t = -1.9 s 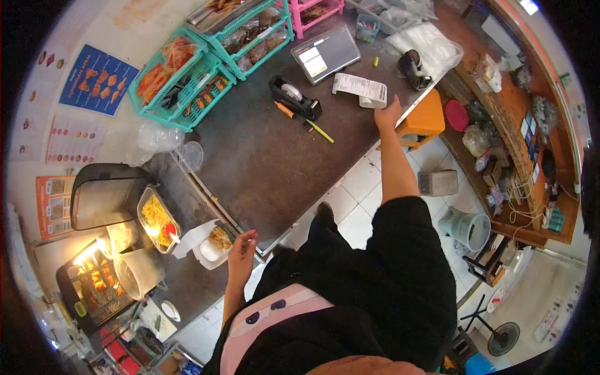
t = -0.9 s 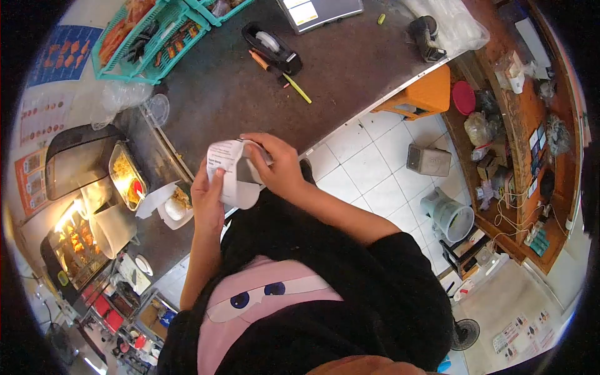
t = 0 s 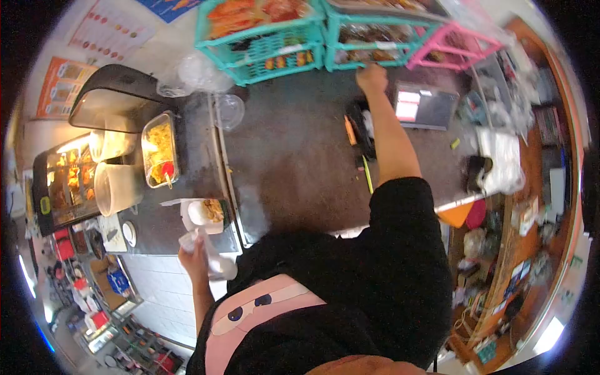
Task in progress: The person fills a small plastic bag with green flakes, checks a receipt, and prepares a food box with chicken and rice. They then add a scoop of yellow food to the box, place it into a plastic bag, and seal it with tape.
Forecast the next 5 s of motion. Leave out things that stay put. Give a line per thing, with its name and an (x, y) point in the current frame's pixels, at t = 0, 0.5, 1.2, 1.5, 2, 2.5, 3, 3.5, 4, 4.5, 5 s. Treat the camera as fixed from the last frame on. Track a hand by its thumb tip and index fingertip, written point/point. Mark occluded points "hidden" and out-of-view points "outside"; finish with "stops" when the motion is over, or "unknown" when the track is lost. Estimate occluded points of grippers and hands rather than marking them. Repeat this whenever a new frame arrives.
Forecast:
white paper receipt: (210, 255) (228, 329) (159, 257) (136, 220) (135, 210) (134, 208) (132, 213) (110, 220) (116, 228) (163, 210) (132, 216)
red scoop: (167, 170) (167, 170) (167, 170) (169, 168) (163, 172) (172, 168) (179, 166) (183, 161) (174, 171) (168, 174) (170, 168)
left hand: (199, 238)/(196, 235) (227, 321)/(223, 324) (150, 242)/(141, 240) (127, 218)/(131, 215) (125, 205)/(132, 201) (124, 204)/(130, 200) (122, 206)/(129, 204) (104, 218)/(105, 213) (111, 223)/(118, 218) (158, 195)/(161, 190) (126, 205)/(132, 199)
right hand: (361, 70)/(366, 65) (364, 59)/(372, 53) (151, 199)/(159, 192) (169, 186)/(174, 183) (163, 188)/(165, 188) (166, 176)/(171, 174) (170, 172)/(174, 177) (174, 169)/(177, 173) (165, 184)/(167, 183) (156, 190)/(160, 188) (154, 179)/(156, 182)

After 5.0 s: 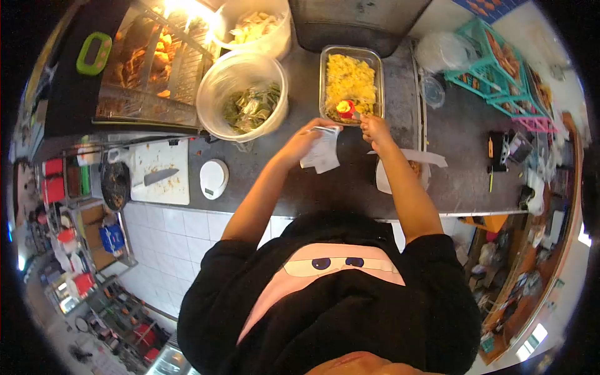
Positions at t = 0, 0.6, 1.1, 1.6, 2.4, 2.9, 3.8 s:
white paper receipt: (322, 150) (240, 94) (254, 111) (281, 146) (457, 183) stops
red scoop: (345, 109) (420, 170) (388, 130) (352, 104) stops
small bag of green flakes: hidden hidden hidden (283, 153) (418, 173) stops
yellow-green pen: (491, 183) (491, 183) (491, 183) (491, 183) (491, 183) (491, 176) (463, 183)
left hand: (325, 130)/(334, 126) (245, 106)/(241, 93) (247, 109)/(245, 105) (286, 152)/(290, 140) (484, 167)/(485, 157) (454, 195)/(462, 174) (452, 194)/(460, 168)
right hand: (360, 115)/(355, 118) (423, 190)/(426, 184) (410, 156)/(411, 152) (333, 165)/(341, 133) (461, 189)/(467, 186) (491, 183)/(495, 184) (464, 179)/(464, 177)

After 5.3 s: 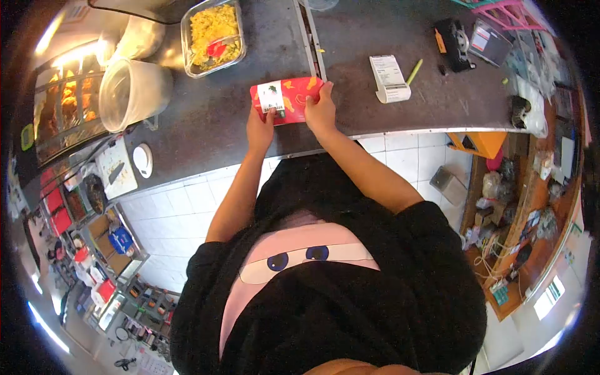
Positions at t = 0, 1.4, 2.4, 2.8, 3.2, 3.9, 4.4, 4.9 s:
red cardboard food box: (286, 100) (295, 106) (312, 98) (332, 80) (334, 82) (471, 75) (501, 104) (505, 104)
left hand: (274, 110)/(258, 100) (288, 130)/(291, 87) (310, 129)/(315, 100) (341, 97)/(320, 71) (340, 91)/(314, 62) (462, 92)/(461, 55) (495, 113)/(500, 94) (482, 67)/(479, 47)
right hand: (306, 95)/(325, 82) (305, 128)/(286, 104) (340, 117)/(322, 106) (475, 55)/(470, 61) (475, 69)/(467, 72) (467, 83)/(466, 92) (538, 121)/(541, 119) (533, 122)/(534, 120)

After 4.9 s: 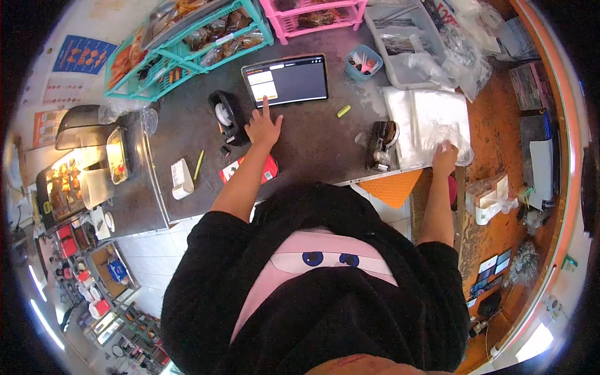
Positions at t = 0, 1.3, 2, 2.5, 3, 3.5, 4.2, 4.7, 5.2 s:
clear plastic carrier bag: (441, 136) (457, 149) (413, 149) (314, 160) (331, 138) (348, 127) (347, 119) (271, 119) (257, 186)
left hand: (280, 118)/(264, 97) (364, 136)/(369, 127) (409, 148)/(416, 146) (251, 136)/(261, 130) (318, 152)/(315, 157) (299, 115)/(309, 118) (309, 118)/(309, 107) (250, 116)/(244, 111) (234, 209)/(230, 187)
right hand: (441, 145)/(447, 140) (476, 135)/(475, 142) (435, 158)/(453, 145) (368, 151)/(363, 145) (307, 164)/(330, 158) (388, 114)/(399, 122) (363, 117)/(362, 110) (480, 69)/(483, 63) (260, 182)/(264, 177)

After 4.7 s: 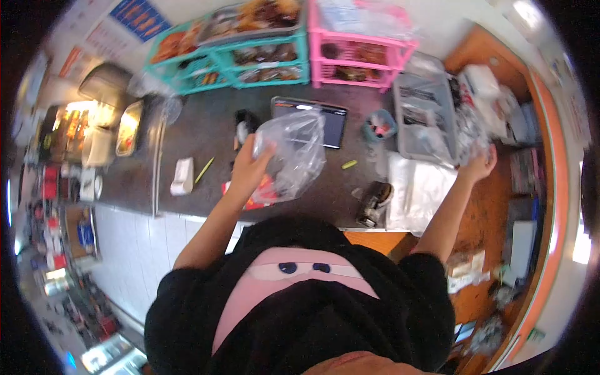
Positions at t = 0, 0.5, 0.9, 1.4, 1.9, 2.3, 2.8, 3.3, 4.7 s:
red cardboard food box: (251, 191) (251, 191) (251, 191) (242, 195) (170, 182) (191, 204) (202, 198) (201, 204) (219, 184)
clear plastic carrier bag: (291, 155) (257, 207) (201, 222) (195, 203) (173, 210) (192, 194) (192, 198) (197, 200) (196, 189)
left hand: (275, 146)/(270, 140) (233, 221)/(236, 201) (178, 226)/(177, 223) (177, 209)/(178, 205) (169, 203)/(181, 201) (166, 202)/(172, 192) (162, 193)/(171, 195) (175, 201)/(182, 200) (163, 194)/(168, 193)
right hand: (480, 151)/(484, 147) (259, 205)/(263, 202) (210, 232)/(210, 226) (242, 206)/(232, 176) (152, 203)/(168, 176) (189, 217)/(183, 187) (205, 205)/(194, 185) (200, 217)/(193, 189) (213, 202)/(217, 172)

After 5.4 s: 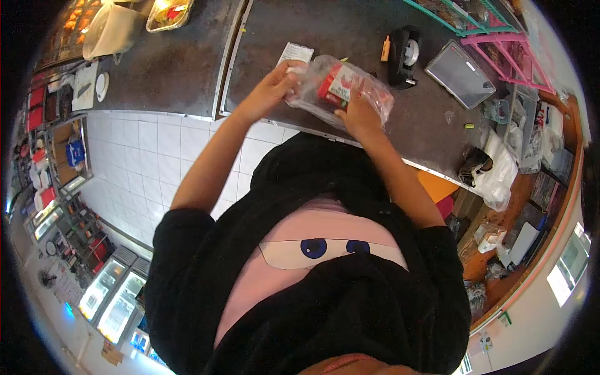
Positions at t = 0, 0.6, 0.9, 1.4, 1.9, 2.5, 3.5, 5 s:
red cardboard food box: (349, 89) (355, 94) (350, 95) (365, 95) (505, 159) (459, 121) (388, 106) (385, 92)
clear plastic carrier bag: (339, 92) (355, 90) (360, 91) (356, 91) (513, 144) (454, 136) (386, 112) (384, 104)
thin white zip tie: hidden hidden hidden hidden hidden (500, 111) (449, 96) (386, 99)
left hand: (300, 82)/(305, 73) (316, 63)/(311, 52) (359, 103)/(355, 73) (369, 77)/(369, 66) (531, 144)/(525, 137) (447, 138)/(458, 123) (374, 113)/(374, 103) (369, 93)/(369, 91)
right hand: (341, 109)/(355, 81) (396, 103)/(395, 86) (374, 69)/(366, 64) (403, 115)/(407, 92) (509, 135)/(497, 131) (506, 117)/(507, 113) (467, 103)/(464, 99) (384, 104)/(390, 100)

